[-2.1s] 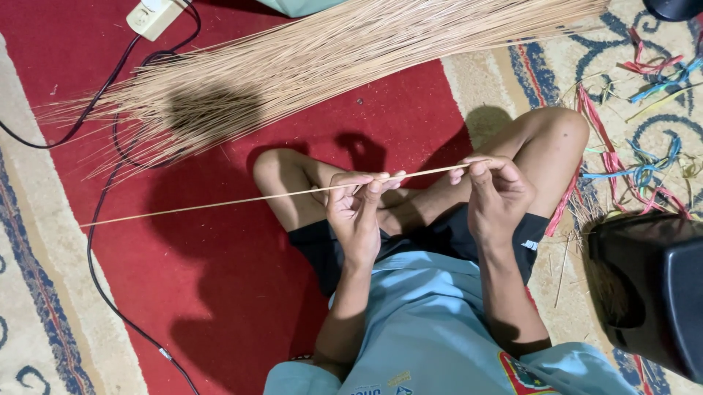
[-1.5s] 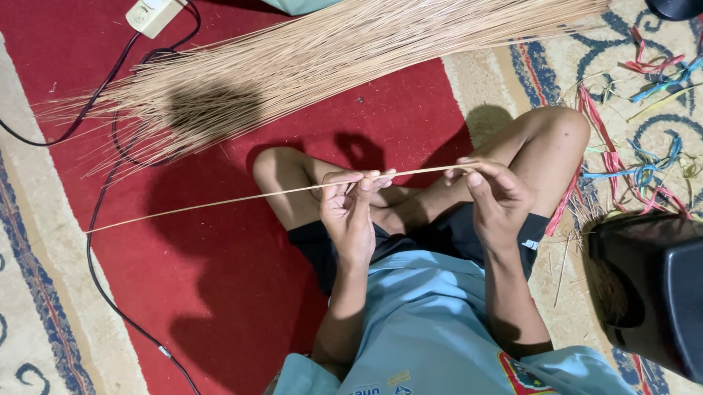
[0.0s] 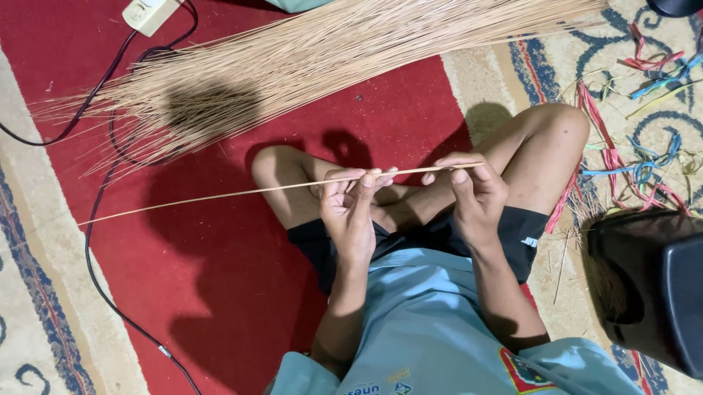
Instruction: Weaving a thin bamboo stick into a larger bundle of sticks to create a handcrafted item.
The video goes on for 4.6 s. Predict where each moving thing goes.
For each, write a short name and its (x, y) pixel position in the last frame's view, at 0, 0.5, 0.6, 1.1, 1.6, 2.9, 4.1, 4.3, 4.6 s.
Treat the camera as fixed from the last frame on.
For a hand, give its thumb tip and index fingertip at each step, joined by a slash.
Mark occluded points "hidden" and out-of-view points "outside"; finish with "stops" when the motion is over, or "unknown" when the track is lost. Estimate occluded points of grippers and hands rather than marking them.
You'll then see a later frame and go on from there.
thin bamboo stick: (261, 191) (260, 194) (260, 195) (260, 200) (265, 195) (285, 202) (271, 197) (268, 195) (261, 197)
left hand: (370, 174)/(364, 174) (368, 175)/(361, 175) (368, 176)/(363, 176) (369, 176)/(364, 176) (380, 177)/(375, 177) (364, 179)/(382, 180) (400, 180)/(397, 179) (390, 180)/(387, 178) (383, 178)/(381, 177)
right hand: (454, 166)/(437, 160) (438, 169)/(428, 179) (437, 171)/(429, 180) (418, 176)/(429, 138) (430, 177)/(434, 169) (458, 161)/(447, 167) (431, 186)/(429, 179) (428, 189)/(429, 176) (439, 177)/(428, 181)

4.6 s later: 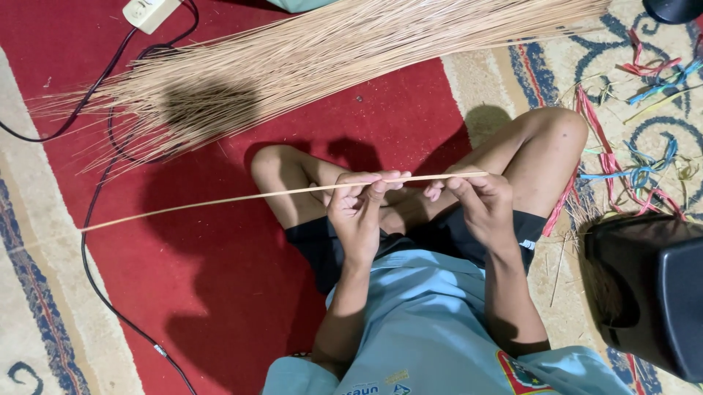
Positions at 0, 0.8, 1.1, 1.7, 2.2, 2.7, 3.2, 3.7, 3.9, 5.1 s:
thin bamboo stick: (261, 195) (259, 194) (262, 203) (260, 201) (261, 199) (260, 206) (265, 213) (264, 204) (262, 206) (261, 191)
right hand: (440, 179)/(429, 182) (447, 181)/(449, 163) (457, 169)/(454, 165) (449, 176)/(436, 186) (457, 177)/(447, 167) (458, 178)/(448, 168) (471, 175)/(461, 172) (459, 178)/(449, 170) (460, 178)/(449, 170) (435, 185)/(433, 174)

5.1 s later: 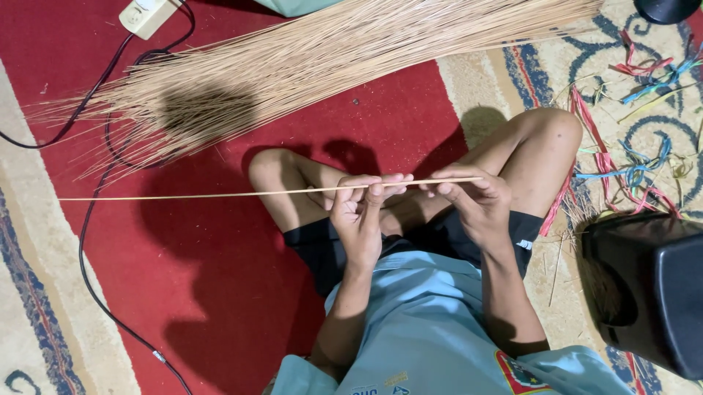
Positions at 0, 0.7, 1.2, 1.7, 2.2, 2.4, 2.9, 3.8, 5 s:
thin bamboo stick: (257, 194) (255, 203) (256, 198) (263, 189) (273, 191) (277, 194) (282, 219) (280, 200) (307, 185)
left hand: (376, 182)/(377, 180) (369, 181)/(381, 181) (367, 182)/(378, 182) (366, 184)/(377, 176) (383, 184)/(393, 177) (376, 185)/(382, 175) (408, 187)/(411, 189) (400, 186)/(398, 185) (348, 175)/(371, 174)
right hand: (431, 185)/(429, 174) (430, 180)/(429, 179) (444, 174)/(427, 189) (437, 181)/(428, 195) (438, 183)/(426, 193) (447, 182)/(436, 191) (450, 172)/(445, 185) (432, 184)/(430, 181) (446, 162)/(447, 157)

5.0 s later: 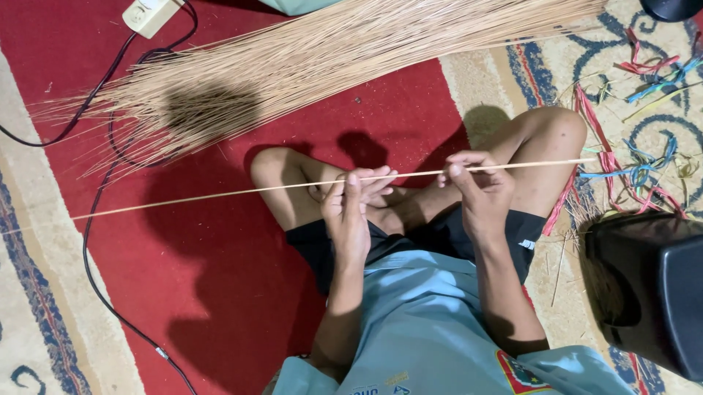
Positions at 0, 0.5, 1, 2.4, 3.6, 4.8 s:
thin bamboo stick: (310, 184) (326, 184) (333, 184) (360, 185) (370, 182) (397, 172)
left hand: (350, 175)/(374, 174) (361, 178)/(386, 180) (348, 177)/(375, 176) (364, 179)/(383, 176) (374, 176)/(393, 174) (346, 176)/(370, 173)
right hand: (449, 163)/(449, 157) (430, 185)/(429, 180) (439, 170)/(437, 167) (432, 179)/(433, 175) (434, 172)/(437, 161) (460, 159)/(464, 149)

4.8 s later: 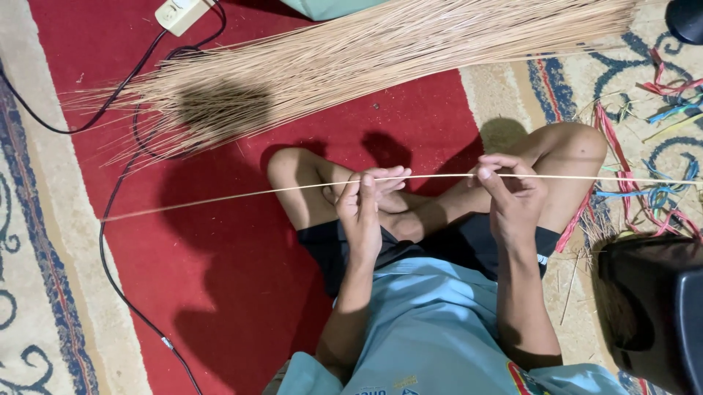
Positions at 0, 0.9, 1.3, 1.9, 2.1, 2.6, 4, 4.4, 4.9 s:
thin bamboo stick: (415, 176) (418, 184) (413, 187) (414, 191) (415, 192) (422, 191) (440, 201) (448, 192) (458, 181)
left hand: (366, 176)/(389, 175) (412, 182)/(409, 181) (405, 184)/(413, 181) (409, 194)/(414, 179) (406, 190)/(417, 179) (416, 189)/(415, 186) (427, 199)/(436, 198) (408, 195)/(411, 193) (360, 187)/(368, 187)
right hand: (479, 167)/(483, 157) (489, 170)/(486, 174) (494, 174)/(490, 179) (501, 177)/(495, 181) (502, 178)/(496, 182) (495, 181)/(491, 186) (449, 202)/(453, 201) (481, 189)/(484, 190) (518, 177)/(519, 180)

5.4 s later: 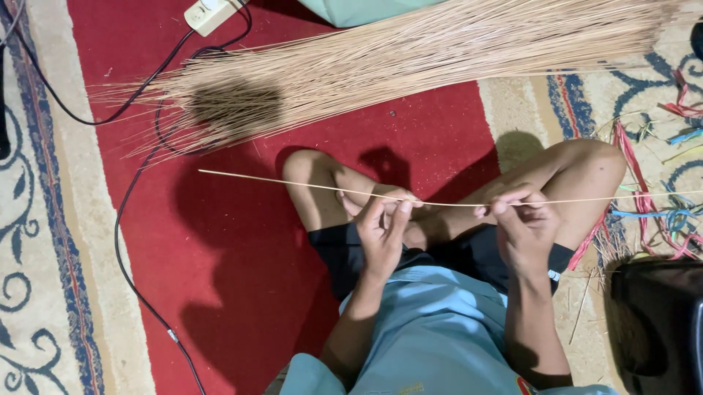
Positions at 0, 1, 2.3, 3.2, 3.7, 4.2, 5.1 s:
thin bamboo stick: (483, 205) (511, 191) (524, 194) (525, 191) (528, 193) (526, 196) (525, 199)
left hand: (409, 201)/(414, 199) (319, 192)/(338, 195) (385, 208)/(393, 209) (397, 214)/(406, 214) (398, 217)/(406, 213) (403, 220)/(406, 214) (400, 209)/(405, 209)
right hand: (492, 200)/(498, 199) (537, 189)/(534, 194) (466, 203)/(470, 196) (422, 218)/(427, 213) (423, 220)/(428, 214) (417, 219)/(424, 214) (412, 212)/(415, 208)

